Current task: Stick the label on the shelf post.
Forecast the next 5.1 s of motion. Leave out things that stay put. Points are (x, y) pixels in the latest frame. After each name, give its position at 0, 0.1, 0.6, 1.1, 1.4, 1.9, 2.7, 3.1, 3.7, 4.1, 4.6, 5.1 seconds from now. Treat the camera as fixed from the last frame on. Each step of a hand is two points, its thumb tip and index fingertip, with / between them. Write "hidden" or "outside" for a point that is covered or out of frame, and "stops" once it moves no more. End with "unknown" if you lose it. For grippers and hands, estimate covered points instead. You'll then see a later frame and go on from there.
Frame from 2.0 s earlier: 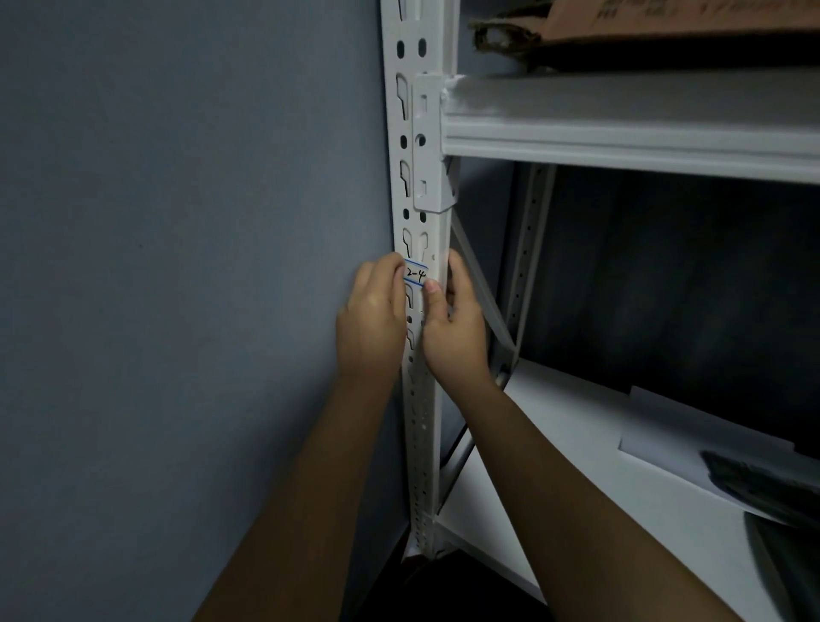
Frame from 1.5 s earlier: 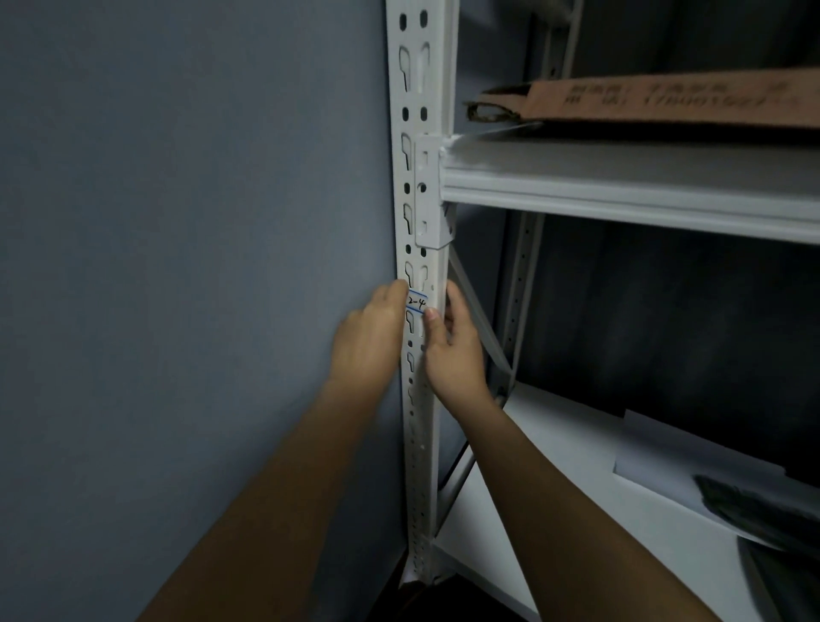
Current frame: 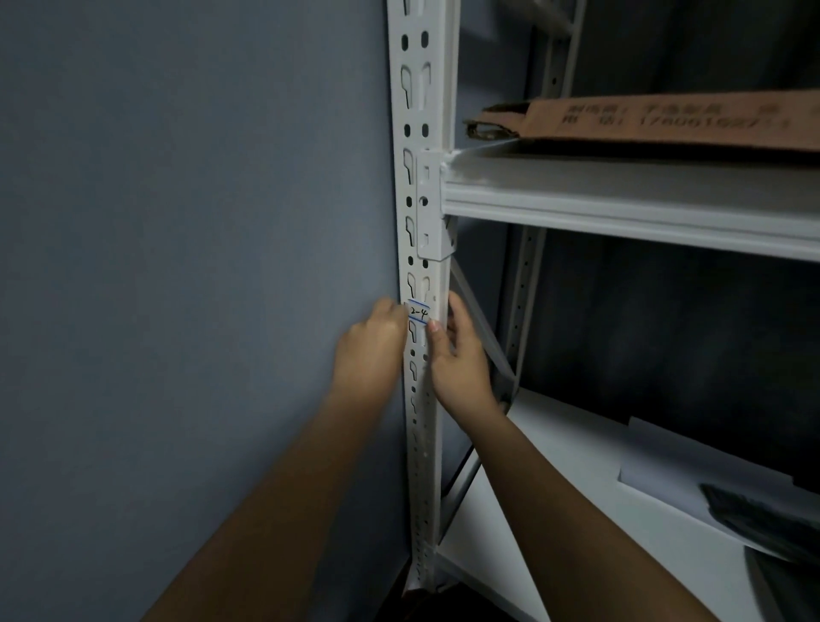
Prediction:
left hand: (398, 324)/(396, 319) (394, 371)/(397, 366) (406, 312)/(405, 296) (409, 408)/(411, 408) (406, 313)/(400, 292) (407, 315)/(405, 303) (406, 348)/(401, 340) (401, 310)/(398, 295) (402, 302)/(402, 300) (403, 324)/(396, 322) (403, 340)/(395, 323) (402, 344)/(393, 327)

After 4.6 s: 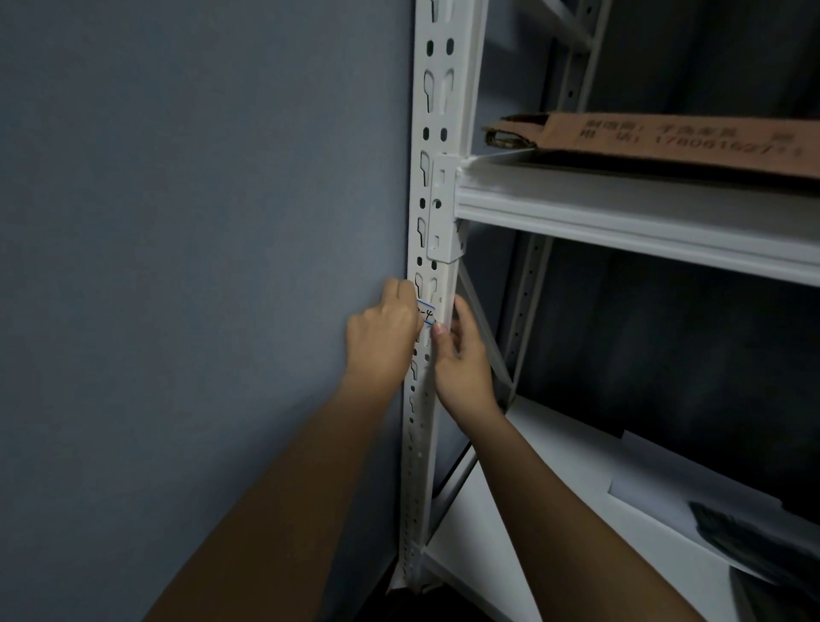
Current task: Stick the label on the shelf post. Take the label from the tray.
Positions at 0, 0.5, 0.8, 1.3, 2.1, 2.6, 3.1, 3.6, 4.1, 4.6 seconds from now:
small torn label scrap: hidden hidden hidden hidden hidden (404, 336) (422, 346) (449, 382) (658, 269) outside
left hand: (405, 339)/(399, 322) (404, 343)/(398, 326) (407, 303)/(398, 298) (407, 311)/(396, 307) (400, 322)/(392, 319) (396, 331)/(388, 333) (424, 347)/(423, 347) (443, 368)/(443, 382) (594, 287)/(620, 286) unknown
right hand: (438, 323)/(441, 291) (437, 324)/(440, 290) (438, 324)/(439, 290) (437, 325)/(440, 289) (437, 325)/(440, 293) (436, 328)/(440, 292) (450, 361)/(441, 336) (460, 381)/(455, 374) (659, 285)/(671, 259) unknown

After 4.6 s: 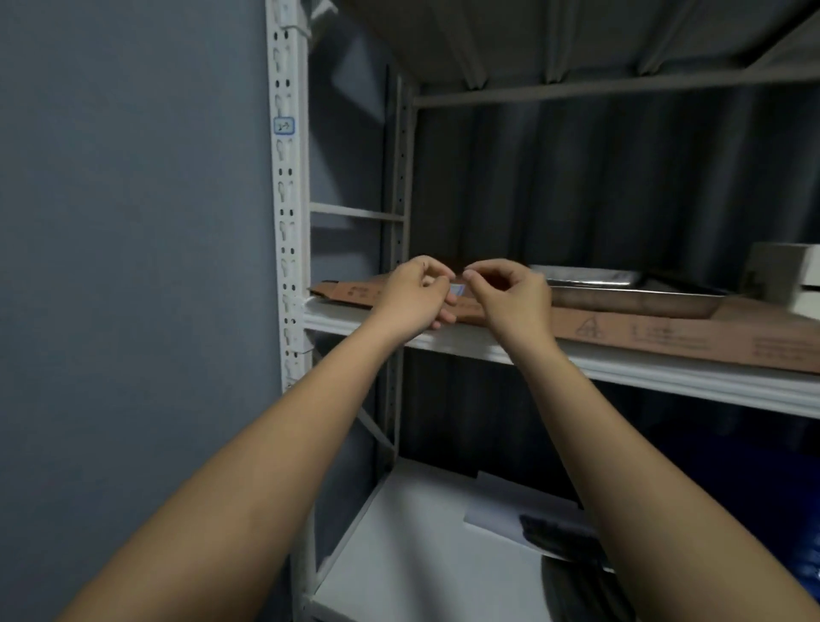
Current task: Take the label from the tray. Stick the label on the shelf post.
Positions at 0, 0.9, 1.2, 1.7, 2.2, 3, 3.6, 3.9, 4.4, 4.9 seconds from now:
small torn label scrap: (460, 276) (545, 229) (543, 212) (536, 208) (519, 206) (545, 239) hidden hidden hidden hidden
left hand: (444, 273)/(455, 275) (539, 224)/(545, 228) (538, 213)/(541, 212) (531, 203)/(535, 206) (510, 201)/(519, 203) (529, 213)/(537, 218) (506, 240)/(514, 242) (442, 255)/(456, 256) (277, 362)/(286, 363) (284, 390)/(283, 375)
right hand: (468, 269)/(463, 269) (558, 231)/(541, 227) (551, 241)/(531, 212) (543, 209)/(542, 198) (527, 206)/(522, 199) (549, 233)/(547, 230) (559, 269)/(555, 269) (505, 248)/(502, 246) (337, 355)/(332, 355) (303, 392)/(304, 382)

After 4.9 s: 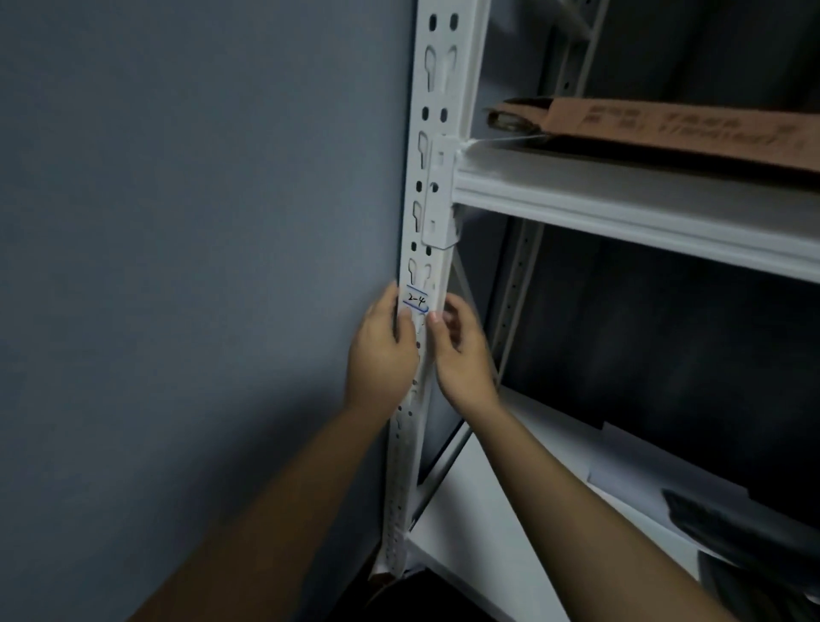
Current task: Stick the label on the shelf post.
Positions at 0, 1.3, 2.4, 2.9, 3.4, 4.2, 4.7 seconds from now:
left hand: (405, 308)/(401, 282) (401, 297)/(405, 285) (392, 321)/(404, 281) (399, 326)/(405, 277) (398, 322)/(410, 289) (401, 318)/(404, 279) (406, 291)/(401, 275)

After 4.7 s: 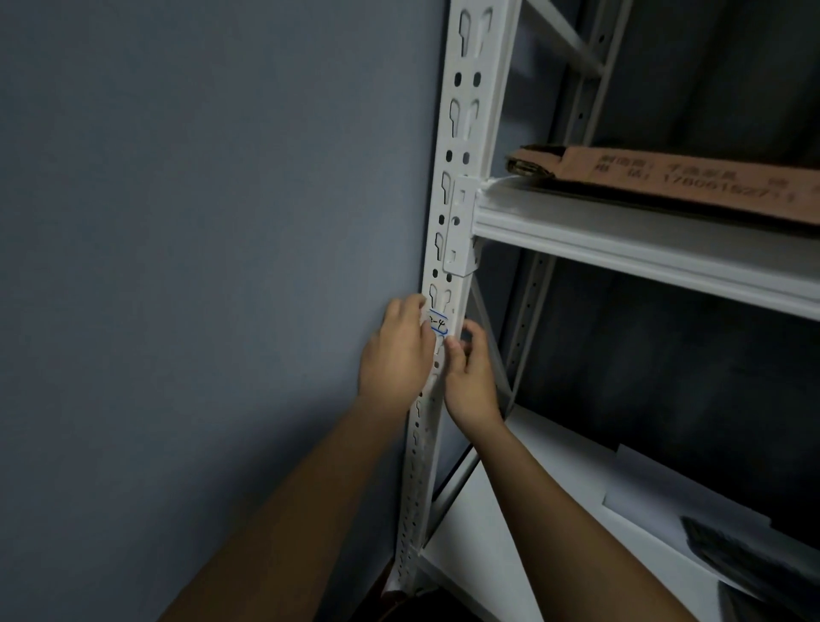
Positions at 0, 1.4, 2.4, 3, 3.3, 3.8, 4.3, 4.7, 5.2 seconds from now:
left hand: (427, 314)/(422, 299) (427, 310)/(421, 311) (427, 331)/(417, 323) (430, 311)/(420, 306) (426, 307)/(416, 307) (427, 311)/(416, 309) (422, 321)/(416, 322) (424, 313)/(419, 314) (428, 318)/(418, 310)

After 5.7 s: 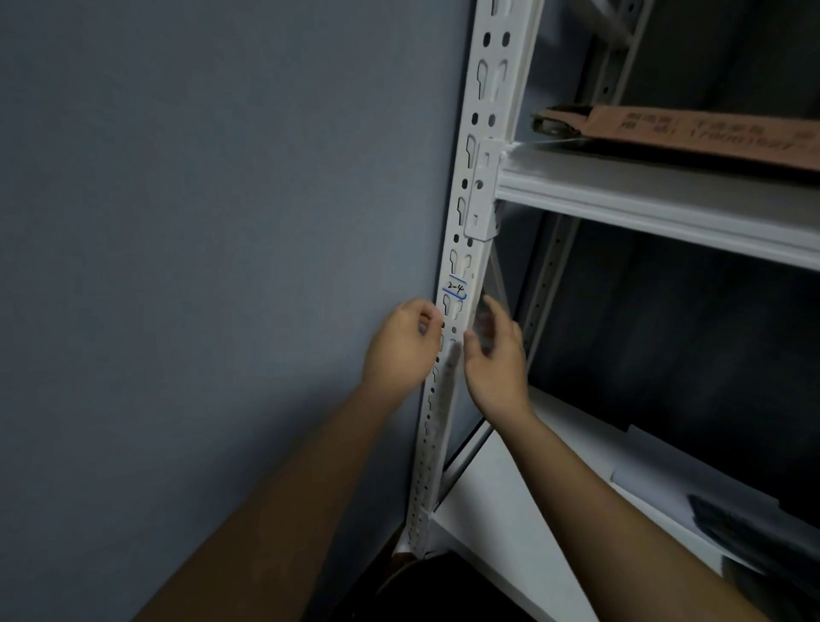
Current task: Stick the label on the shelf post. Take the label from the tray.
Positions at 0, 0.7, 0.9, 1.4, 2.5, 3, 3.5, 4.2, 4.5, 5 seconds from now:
small torn label scrap: hidden (455, 369) (468, 388) (478, 379) outside hidden hidden hidden hidden hidden
left hand: (437, 313)/(443, 324) (452, 364)/(458, 371) (466, 383)/(473, 390) (482, 368)/(491, 375) outside outside outside (511, 165)/(534, 162) (430, 276)/(438, 270) (451, 305)/(447, 288)
right hand: (469, 330)/(478, 296) (461, 371)/(452, 364) (471, 386)/(463, 386) (489, 383)/(482, 369) outside outside outside (614, 193)/(598, 193) (493, 295)/(490, 294) (471, 315)/(469, 286)

